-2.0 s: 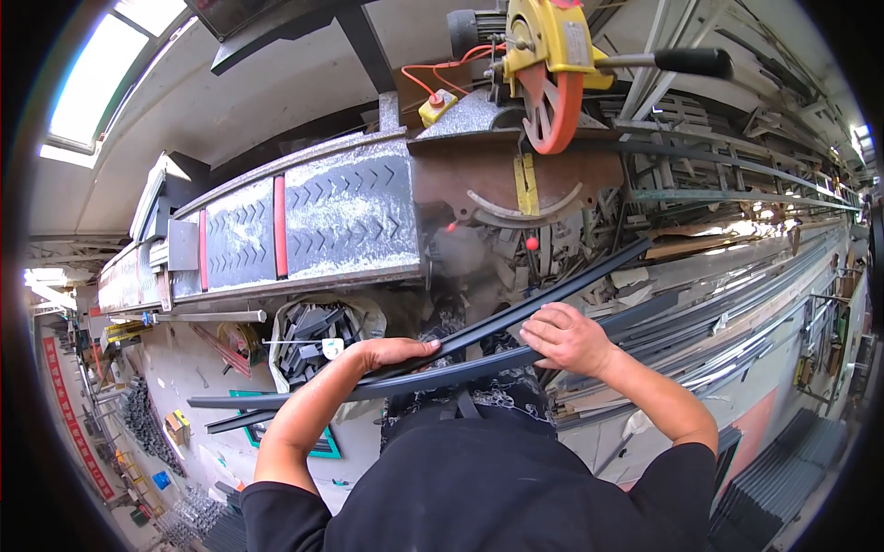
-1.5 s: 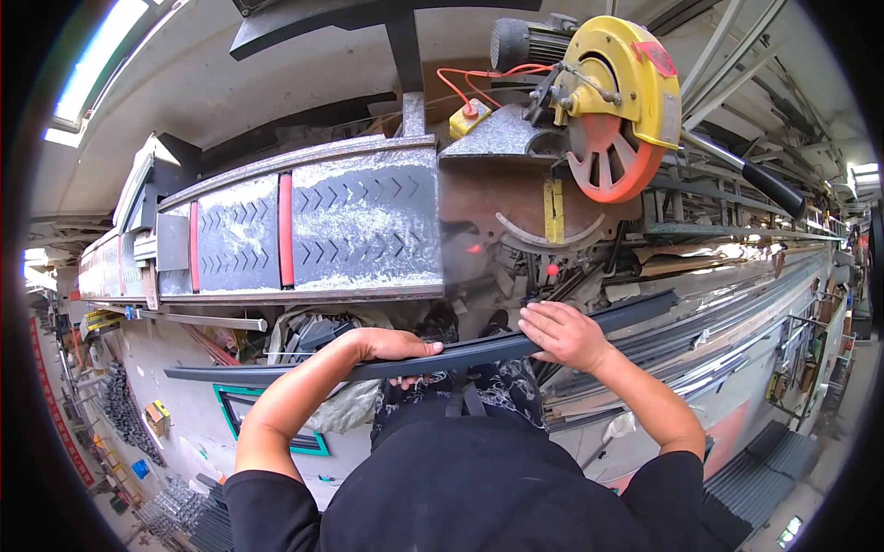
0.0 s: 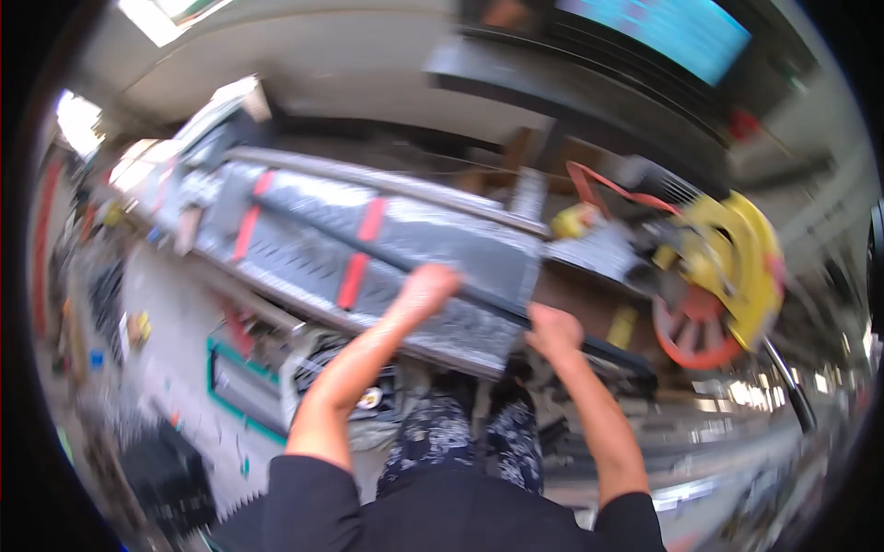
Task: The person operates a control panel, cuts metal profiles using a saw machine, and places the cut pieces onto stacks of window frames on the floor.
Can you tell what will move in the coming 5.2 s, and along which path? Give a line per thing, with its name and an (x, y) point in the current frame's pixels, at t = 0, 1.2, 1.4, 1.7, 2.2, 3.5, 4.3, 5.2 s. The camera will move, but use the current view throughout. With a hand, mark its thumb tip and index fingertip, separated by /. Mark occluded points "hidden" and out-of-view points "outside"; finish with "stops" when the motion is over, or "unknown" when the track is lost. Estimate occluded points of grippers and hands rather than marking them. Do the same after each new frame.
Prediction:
long dark grey metal profile: (449, 287) (477, 243) (457, 243) stops
long dark grey metal profile: (449, 287) (480, 240) (458, 240) stops
left hand: (443, 292)/(448, 285) (453, 244)/(453, 238) (454, 264)/(451, 233) (410, 329)/(370, 310) (386, 314)/(384, 334) (381, 315)/(380, 334) (370, 316)/(367, 333) (371, 321)/(367, 341)
right hand: (533, 334)/(536, 321) (577, 352)/(578, 347) (649, 271)/(657, 259) (697, 111)/(713, 76) (632, 73)/(625, 31) (606, 57)/(625, 3) (623, 69)/(628, 27) (674, 105)/(675, 74)

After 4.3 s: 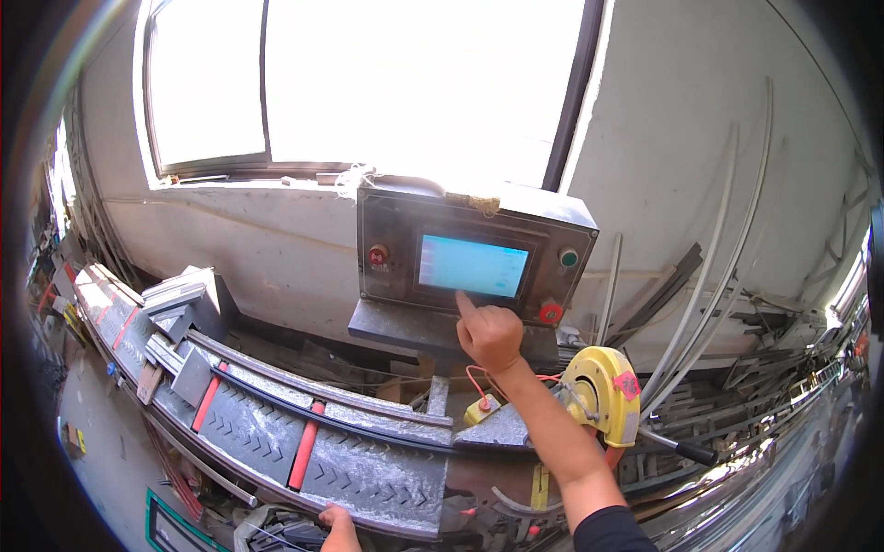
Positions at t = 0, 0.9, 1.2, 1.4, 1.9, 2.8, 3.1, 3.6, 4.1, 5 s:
long dark grey metal profile: (377, 437) (377, 437) (377, 437) (405, 433) (417, 433) (422, 439) stops
long dark grey metal profile: (377, 435) (377, 435) (377, 435) (406, 430) (418, 430) (424, 437) stops
yellow chop saw head with lever handle: (602, 399) (602, 399) (602, 399) (602, 399) (602, 399) (593, 451) (583, 461) (574, 461) (561, 461) (580, 454)
left hand: (325, 501)/(322, 516) (326, 504)/(323, 521) (407, 467)/(389, 449) (450, 462)/(443, 437) (452, 457)/(452, 448) (447, 455)/(449, 447) stops
right hand: (469, 312)/(467, 287) (504, 322)/(498, 305) (519, 320)/(515, 309) (509, 320)/(506, 310) (512, 322)/(508, 312) (617, 549)/(634, 540) outside outside outside (609, 551)/outside

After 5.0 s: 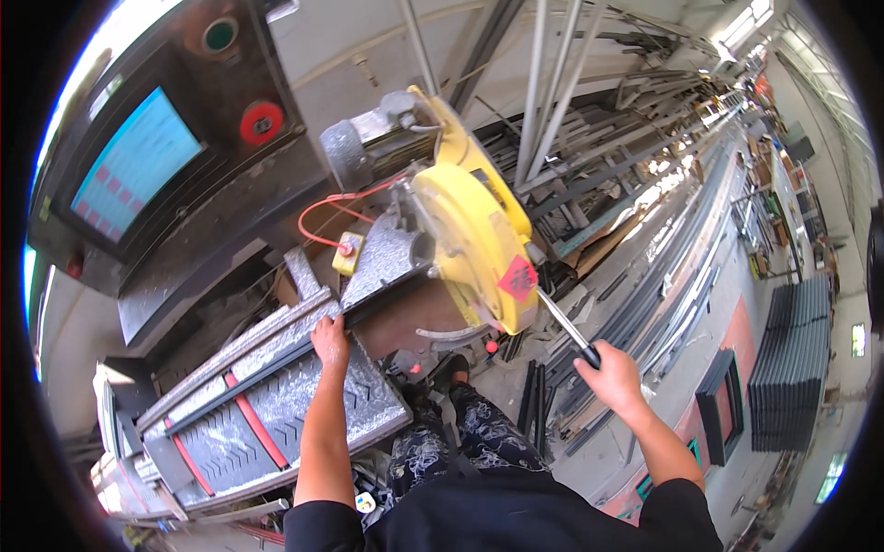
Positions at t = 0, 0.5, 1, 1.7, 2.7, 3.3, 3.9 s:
long dark grey metal profile: (304, 351) (305, 351) (304, 350) (300, 350) (329, 408) (396, 438) outside
long dark grey metal profile: (303, 348) (303, 349) (302, 347) (299, 347) (327, 405) (396, 438) outside
yellow chop saw head with lever handle: (472, 248) (482, 257) (469, 261) (466, 254) (447, 191) stops
left hand: (345, 332)/(340, 323) (341, 329)/(341, 321) (340, 327)/(340, 321) (344, 330)/(338, 323) (391, 393)/(390, 389) (543, 416)/(536, 403) outside
right hand: (578, 362)/(592, 359) (562, 366)/(575, 366) (540, 364)/(553, 366) (564, 366)/(576, 367) (605, 185)/(638, 185) (439, 427)/(438, 419) outside

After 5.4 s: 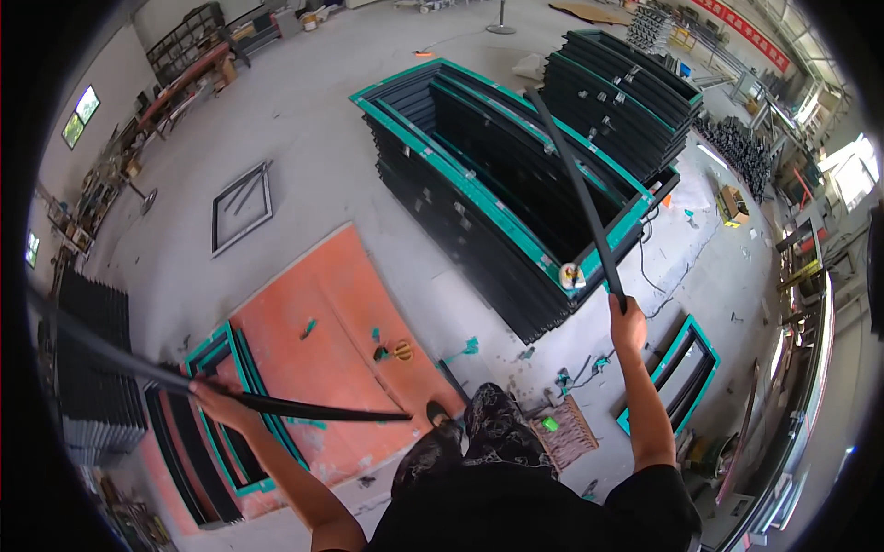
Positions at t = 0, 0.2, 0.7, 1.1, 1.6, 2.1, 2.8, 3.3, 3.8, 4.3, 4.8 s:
long dark grey metal profile: (186, 385) (301, 234) (404, 222) (431, 189) outside (444, 141) (434, 218) (439, 221) (434, 218) (438, 240) (440, 237)
long dark grey metal profile: (605, 255) (616, 229) (607, 199) (608, 194) stops
left hand: (197, 389)/(220, 384) (290, 262)/(300, 275) (389, 185)/(377, 177) (413, 142)/(410, 129) outside (429, 69)/(431, 77) (417, 139)/(413, 140) (435, 163)/(433, 157) (434, 171)/(430, 167) (417, 168)/(431, 158) (416, 167)/(431, 155)
right hand: (615, 299)/(622, 308) (619, 265)/(628, 275) (607, 230)/(618, 226) (607, 213)/(617, 209) (486, 129)/(493, 124) (472, 98)/(492, 90) (467, 174)/(478, 190) (475, 193)/(487, 212) (476, 204)/(488, 215) (476, 211)/(479, 222) (472, 207)/(482, 210)

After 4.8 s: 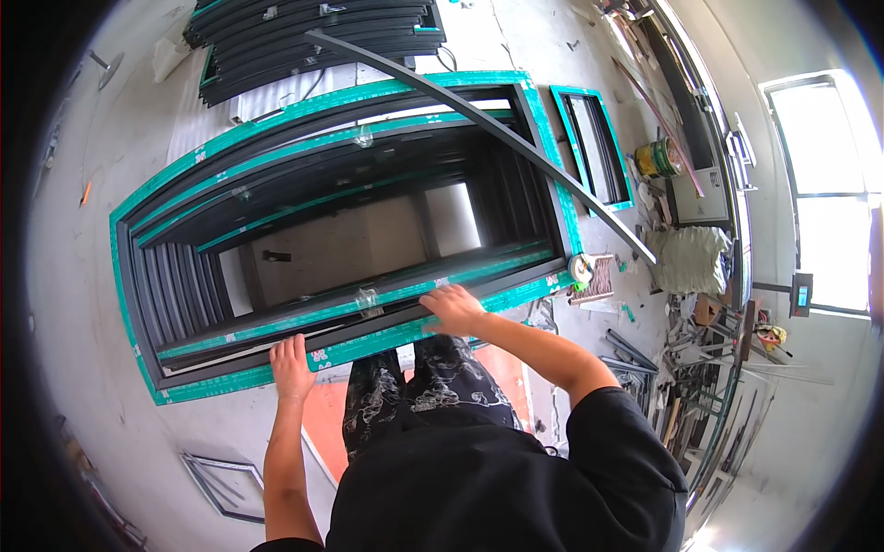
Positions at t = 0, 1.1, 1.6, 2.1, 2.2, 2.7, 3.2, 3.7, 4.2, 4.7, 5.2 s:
long dark grey metal profile: (373, 326) (369, 327) (388, 327) (372, 334) (360, 354) stops
long dark grey metal profile: (501, 132) (501, 132) (501, 132) (508, 152) (500, 148) (412, 149) (305, 176) (307, 168) (335, 155) (341, 149) (341, 147)
left hand: (308, 360)/(299, 336) (319, 368)/(295, 340) (399, 325)/(380, 319) (408, 323)/(389, 323) (413, 319)/(394, 318) (330, 218)/(336, 217) (234, 181)/(245, 181) (231, 167)/(237, 167) (213, 168)/(226, 170) (209, 167)/(225, 171) (206, 162)/(220, 173)
right hand: (424, 321)/(426, 304) (446, 318)/(437, 299) (471, 302)/(486, 293) (545, 193)/(556, 180) (545, 181)/(558, 161) (508, 179)/(511, 160) (387, 164)/(378, 141) (377, 136)/(378, 116) (442, 101)/(437, 104) (443, 96)/(445, 108) (436, 93)/(438, 108)

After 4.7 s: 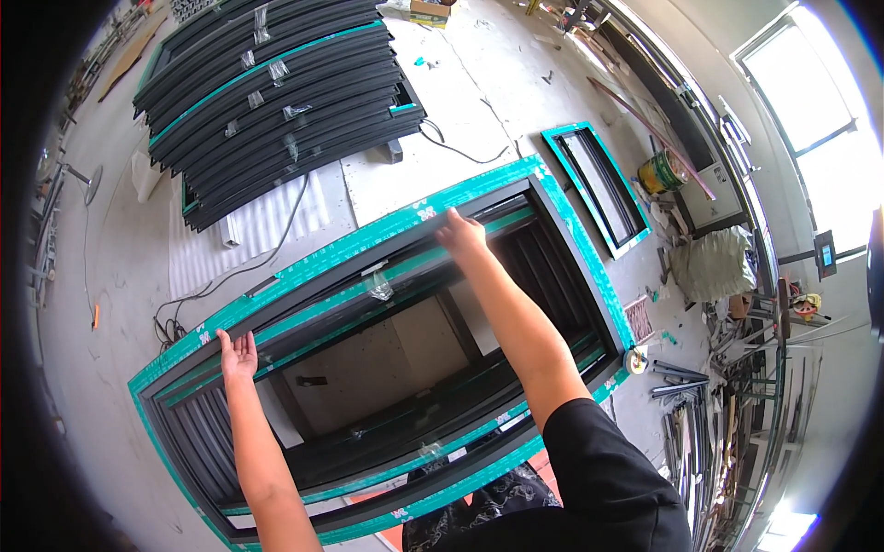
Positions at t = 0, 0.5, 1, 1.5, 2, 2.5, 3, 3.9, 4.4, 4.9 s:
long dark grey metal profile: (435, 480) (435, 480) (435, 480) (435, 480) (435, 480) (435, 480) (435, 480) (435, 480) (432, 438) (427, 433)
long dark grey metal profile: (352, 283) (352, 279) (352, 257) (355, 254) (354, 265) (354, 325) (376, 311) (469, 374) (469, 374) (455, 360)
left hand: (216, 329)/(234, 328) (211, 323)/(230, 328) (370, 423)/(374, 431) (433, 448)/(425, 450) (437, 448)/(430, 451) (453, 440)/(449, 452) (433, 460)/(424, 469) (403, 458)/(396, 463) (395, 452)/(393, 466) (425, 478)/(411, 471)
right hand: (449, 207)/(454, 216) (441, 205)/(447, 221) (420, 210)/(429, 221) (409, 215)/(415, 222) (425, 218)/(426, 222) (480, 256)/(474, 259) (594, 371)/(580, 368) (553, 442)/(542, 446) (514, 450)/(517, 444) (545, 441)/(563, 437)

